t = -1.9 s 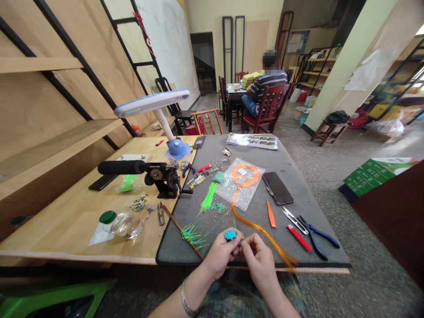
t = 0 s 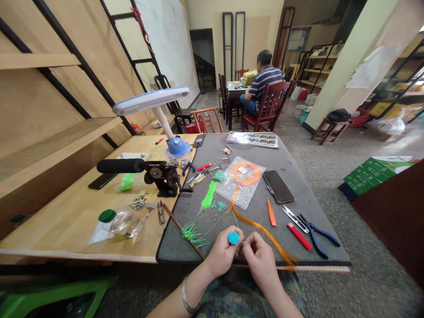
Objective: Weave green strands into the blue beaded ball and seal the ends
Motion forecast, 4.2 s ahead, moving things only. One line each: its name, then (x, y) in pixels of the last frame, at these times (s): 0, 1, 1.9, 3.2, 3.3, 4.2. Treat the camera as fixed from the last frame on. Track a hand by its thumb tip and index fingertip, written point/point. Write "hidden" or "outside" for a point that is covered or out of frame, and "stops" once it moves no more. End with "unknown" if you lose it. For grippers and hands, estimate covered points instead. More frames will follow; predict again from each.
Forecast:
blue beaded ball with strands: (233, 238) (231, 233) (221, 231) (225, 232) (224, 232) (228, 233)
silver thread snips: (295, 219) (295, 219) (295, 219) (292, 216) (291, 215) (247, 240)
left hand: (243, 240)/(241, 243) (244, 235)/(242, 240) (239, 234)/(235, 230) (242, 235)/(240, 233) (242, 233)/(239, 231) (241, 230)/(246, 232)
right hand: (244, 242)/(247, 251) (243, 239)/(245, 248) (242, 239)/(241, 247) (296, 222)/(295, 225) (296, 220)/(296, 224) (245, 243)/(244, 243)

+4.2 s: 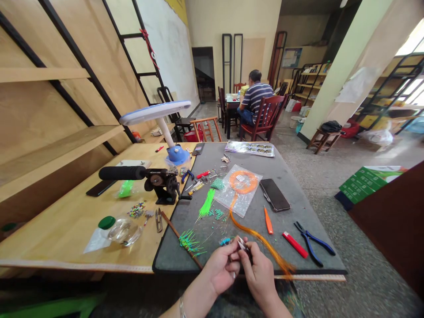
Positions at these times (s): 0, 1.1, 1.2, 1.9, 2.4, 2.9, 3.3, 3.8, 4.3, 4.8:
blue beaded ball with strands: (225, 241) (225, 241) (226, 240) (218, 236) (229, 223) (231, 219) stops
silver thread snips: (244, 247) (266, 240) (283, 234) (295, 234) stops
red lighter: (295, 245) (295, 245) (294, 243) (289, 239) (269, 246) (258, 242) (258, 244) (259, 244) (260, 243) (263, 244)
left hand: (239, 238)/(243, 239) (238, 238)/(240, 240) (238, 238)/(238, 240) (233, 235)/(233, 236) (246, 225)/(244, 225) (248, 222)/(244, 223) stops
right hand: (242, 251)/(241, 251) (261, 239)/(262, 242) (276, 231)/(280, 234) (289, 238)/(289, 239) (265, 230)/(255, 246) (254, 222)/(244, 240) (252, 222)/(247, 241) (251, 221)/(246, 240) stops

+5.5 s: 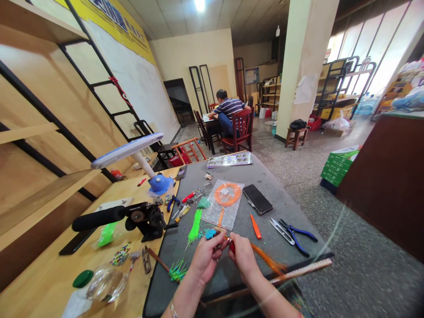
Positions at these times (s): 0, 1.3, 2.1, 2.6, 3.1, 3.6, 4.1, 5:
blue beaded ball with strands: (210, 234) (211, 235) (211, 235) (211, 235) (210, 235) (211, 238) (213, 241) (215, 247)
red lighter: (232, 246) (232, 247) (232, 247) (232, 247) (232, 246) (254, 235) (257, 239) (263, 244)
left hand: (226, 232)/(225, 234) (226, 234)/(225, 235) (226, 234)/(225, 236) (226, 234)/(225, 235) (225, 233)/(225, 234) (221, 235)/(221, 237) (222, 239)/(223, 240) (228, 248)/(227, 248)
right hand: (233, 231)/(233, 252) (232, 231)/(232, 251) (232, 232)/(232, 252) (232, 231)/(232, 251) (232, 230)/(231, 251) (256, 233)/(248, 238) (269, 235)/(270, 233) (268, 243)/(262, 241)

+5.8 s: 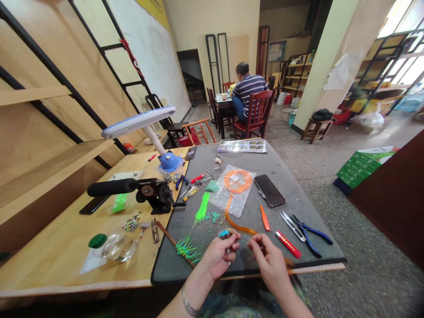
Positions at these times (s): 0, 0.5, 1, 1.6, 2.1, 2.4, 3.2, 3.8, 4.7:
blue beaded ball with strands: (224, 233) (221, 235) (222, 236) (221, 242) (213, 242) (221, 244) (216, 236) stops
left hand: (237, 235)/(234, 235) (236, 235)/(232, 234) (235, 243)/(233, 235) (230, 252)/(234, 245) (228, 246)/(228, 244) (238, 246)/(234, 247) (229, 234)/(229, 238) stops
right hand: (251, 241)/(250, 246) (238, 242)/(237, 248) (241, 239)/(240, 245) (235, 228)/(235, 234) (238, 224)/(238, 230) (237, 225)/(238, 231) (234, 241)/(233, 247) (230, 240)/(231, 246) (231, 239)/(230, 245)

